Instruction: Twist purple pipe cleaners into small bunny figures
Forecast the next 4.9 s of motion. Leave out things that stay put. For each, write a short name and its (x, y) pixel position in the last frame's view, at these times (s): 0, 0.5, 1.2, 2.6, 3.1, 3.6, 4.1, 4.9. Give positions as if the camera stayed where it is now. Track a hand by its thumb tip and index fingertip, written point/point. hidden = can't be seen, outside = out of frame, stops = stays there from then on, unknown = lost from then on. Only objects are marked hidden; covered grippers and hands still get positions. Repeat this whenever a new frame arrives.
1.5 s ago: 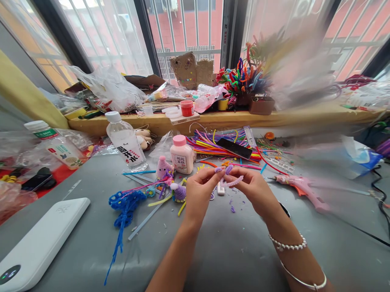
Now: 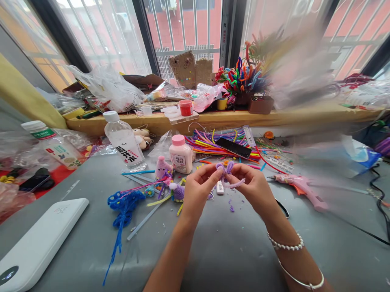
left hand: (223, 171)/(223, 166) (218, 170)/(219, 166) (218, 171)/(217, 169) (215, 173)/(219, 169) (214, 170)/(215, 163) (216, 169)/(213, 163) (222, 171)/(219, 164) (224, 172)/(223, 175)

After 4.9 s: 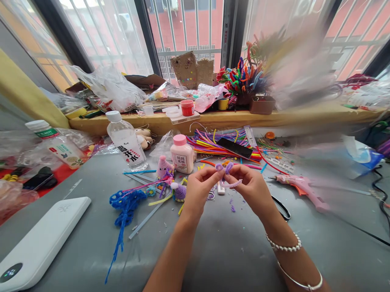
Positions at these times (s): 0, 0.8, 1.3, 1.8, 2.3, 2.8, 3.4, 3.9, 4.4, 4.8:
purple and pale pink looped pipe cleaner figure: (225, 172) (226, 173) (228, 172) (227, 171) (225, 171) (228, 172) (225, 171) (219, 167) stops
left hand: (226, 172)/(224, 175) (225, 172)/(225, 176) (228, 175)/(227, 169) (224, 172)/(225, 173) (224, 171)/(224, 172) (227, 174)/(227, 174) (226, 174)/(224, 174) (219, 168)/(218, 170) (218, 168)/(217, 170) (221, 170)/(219, 171)
right hand: (224, 176)/(225, 177) (225, 178)/(226, 178) (224, 176)/(231, 171) (224, 178)/(229, 173) (224, 179)/(224, 173) (225, 179)/(227, 172) (225, 180)/(226, 166) (224, 177)/(227, 179) (222, 179)/(222, 180) (221, 180)/(223, 178)

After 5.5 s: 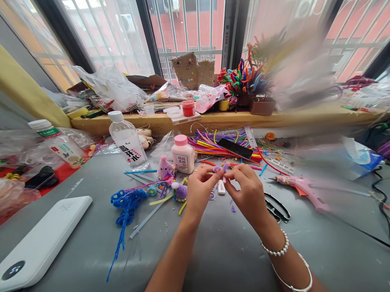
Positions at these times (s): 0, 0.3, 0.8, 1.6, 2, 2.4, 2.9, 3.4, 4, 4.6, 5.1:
purple and pale pink looped pipe cleaner figure: (222, 169) (219, 168) (225, 173) (227, 173) (225, 172) (227, 174) (227, 174) (226, 176) (229, 179) (232, 173) (229, 172)
left hand: (223, 171)/(222, 173) (216, 168)/(217, 169) (223, 172)/(224, 175) (226, 173)/(226, 175) (223, 170)/(224, 176) (226, 174)/(222, 182) (225, 173)/(223, 181) (226, 175)/(224, 183) (231, 180)/(231, 185) (226, 180)/(233, 175) (217, 173)/(223, 157)
right hand: (227, 176)/(224, 182) (236, 168)/(231, 176) (227, 177)/(227, 180) (231, 173)/(229, 172) (229, 176)/(228, 177) (236, 170)/(231, 170) (232, 178)/(230, 178) (233, 173)/(232, 174) (235, 171)/(235, 168) (240, 168)/(237, 165) (236, 169)/(236, 174)

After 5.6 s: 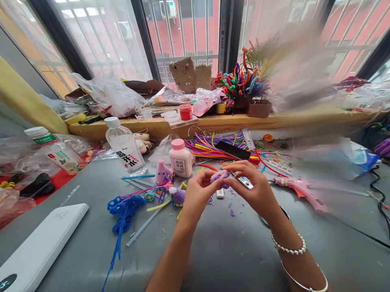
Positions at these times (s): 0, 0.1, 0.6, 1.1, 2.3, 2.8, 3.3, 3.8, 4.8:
purple and pale pink looped pipe cleaner figure: (222, 177) (222, 178) (227, 178) (227, 179) (226, 183) (225, 183) (226, 180) (225, 181) (230, 183)
right hand: (227, 180)/(223, 172) (226, 180)/(224, 175) (232, 173)/(231, 176) (229, 174)/(228, 174) (233, 177)/(226, 175) (234, 177)/(225, 175) (232, 175)/(228, 174) (234, 177)/(227, 178) (230, 174)/(231, 179)

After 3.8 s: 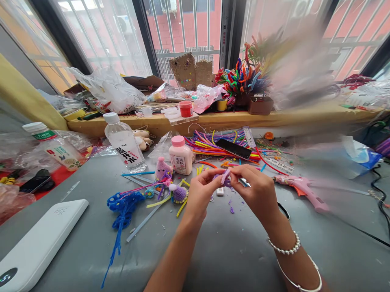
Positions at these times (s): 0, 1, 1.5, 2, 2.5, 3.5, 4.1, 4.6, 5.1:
purple and pale pink looped pipe cleaner figure: (225, 178) (230, 180) (230, 181) (226, 180) (225, 178) (227, 181) (227, 183) (221, 182) (217, 167)
left hand: (228, 176)/(226, 172) (230, 178)/(229, 175) (229, 176)/(227, 174) (230, 179)/(227, 175) (230, 184)/(226, 171) (229, 180)/(226, 177) (228, 181)/(221, 176) (226, 183)/(221, 175) (221, 170)/(217, 164)
right hand: (234, 174)/(228, 175) (230, 171)/(231, 176) (229, 172)/(231, 177) (230, 170)/(231, 177) (231, 168)/(233, 175) (229, 170)/(230, 179) (225, 176)/(227, 179) (226, 179)/(227, 180) (225, 172)/(229, 178)

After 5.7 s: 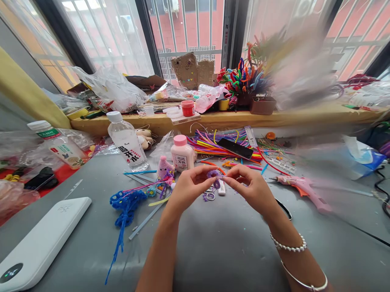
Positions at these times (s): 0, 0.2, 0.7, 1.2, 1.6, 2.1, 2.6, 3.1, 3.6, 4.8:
purple and pale pink looped pipe cleaner figure: (215, 178) (216, 180) (220, 189) (221, 190) (222, 192) (224, 189) (223, 185) stops
left hand: (218, 180)/(220, 169) (215, 184)/(220, 172) (217, 190)/(223, 186) (218, 189)/(220, 189) (217, 191)/(222, 193) (221, 188)/(225, 185) (222, 182)/(224, 177) (222, 185)/(222, 182) (220, 184)/(223, 182) (218, 183)/(221, 180)
right hand: (225, 178)/(226, 182) (225, 180)/(225, 183) (224, 187)/(225, 192) (225, 186)/(226, 191) (226, 188)/(227, 193) (227, 184)/(229, 190) (228, 180)/(229, 185) (227, 182)/(228, 187) stops

